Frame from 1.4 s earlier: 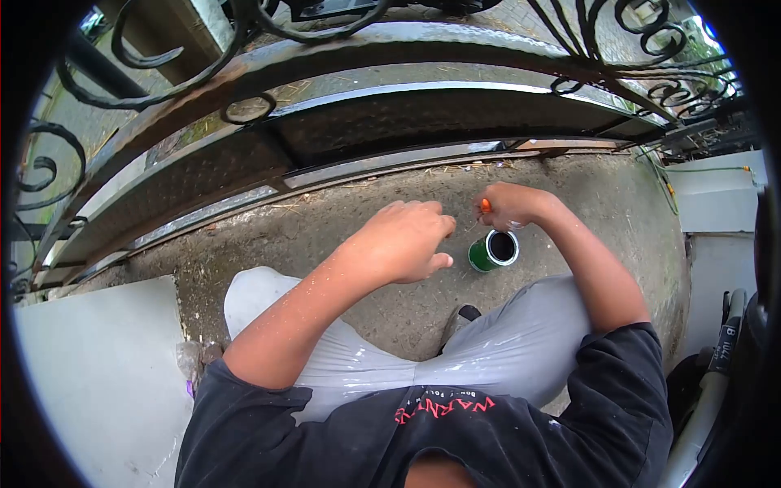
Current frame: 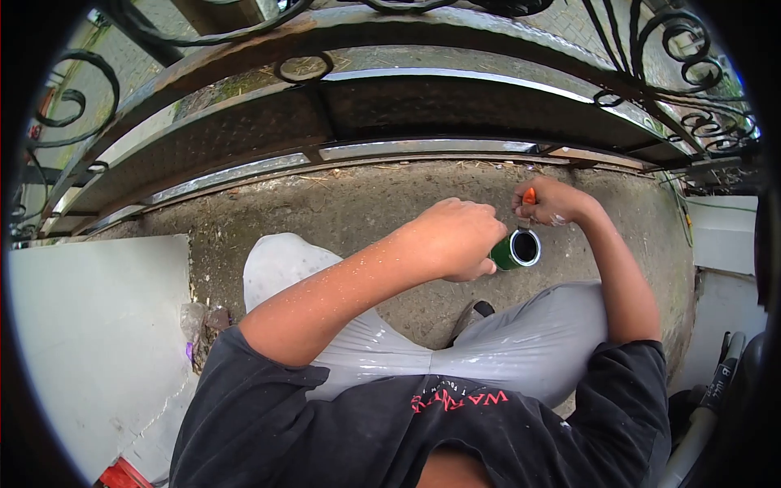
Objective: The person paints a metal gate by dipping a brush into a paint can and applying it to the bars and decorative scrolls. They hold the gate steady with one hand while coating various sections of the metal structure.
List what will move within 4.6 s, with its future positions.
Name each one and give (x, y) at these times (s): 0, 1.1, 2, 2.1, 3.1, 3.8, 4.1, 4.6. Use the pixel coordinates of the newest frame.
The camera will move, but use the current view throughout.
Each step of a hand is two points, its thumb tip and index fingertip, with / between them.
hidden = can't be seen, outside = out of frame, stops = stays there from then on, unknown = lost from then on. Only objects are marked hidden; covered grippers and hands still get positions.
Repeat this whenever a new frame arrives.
paintbrush with orange handle: (527, 203) (522, 204) (529, 206) (528, 208) (619, 193) (604, 210) (630, 241) (612, 224)
black wrought-iron gate: (378, 85) (378, 85) (378, 85) (378, 85) (378, 85) (348, 73) (362, 61) (367, 58)
left hand: (489, 269)/(487, 241) (496, 262)/(493, 234) (491, 262)/(490, 233) (489, 263)/(486, 235) (477, 245)/(476, 221) unknown
right hand: (522, 216)/(520, 211) (521, 220)/(519, 217) (524, 221)/(519, 218) (524, 221)/(520, 217) (612, 193)/(618, 196) (596, 212)/(600, 212) (624, 246)/(623, 244) (606, 229)/(607, 229)

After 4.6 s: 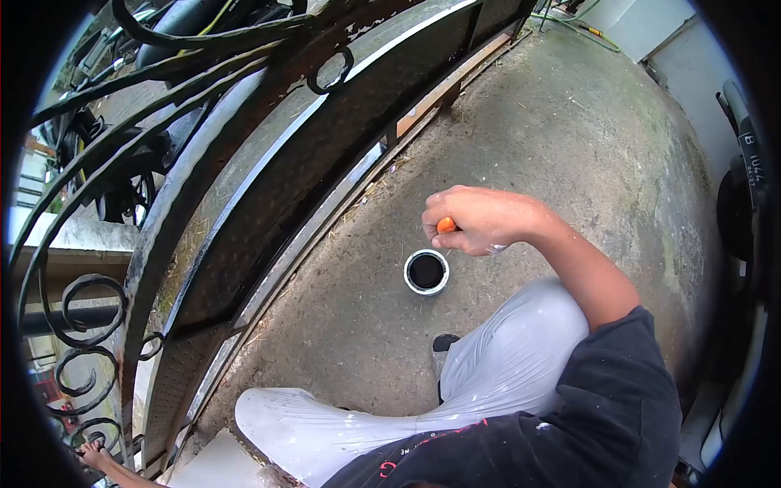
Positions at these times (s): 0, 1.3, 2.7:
paintbrush with orange handle: (445, 226) (360, 288) (470, 361)
black wrought-iron gate: (214, 207) (204, 269) (167, 337)
right hand: (440, 244)/(443, 239) (361, 301)/(360, 290) (468, 363)/(473, 362)

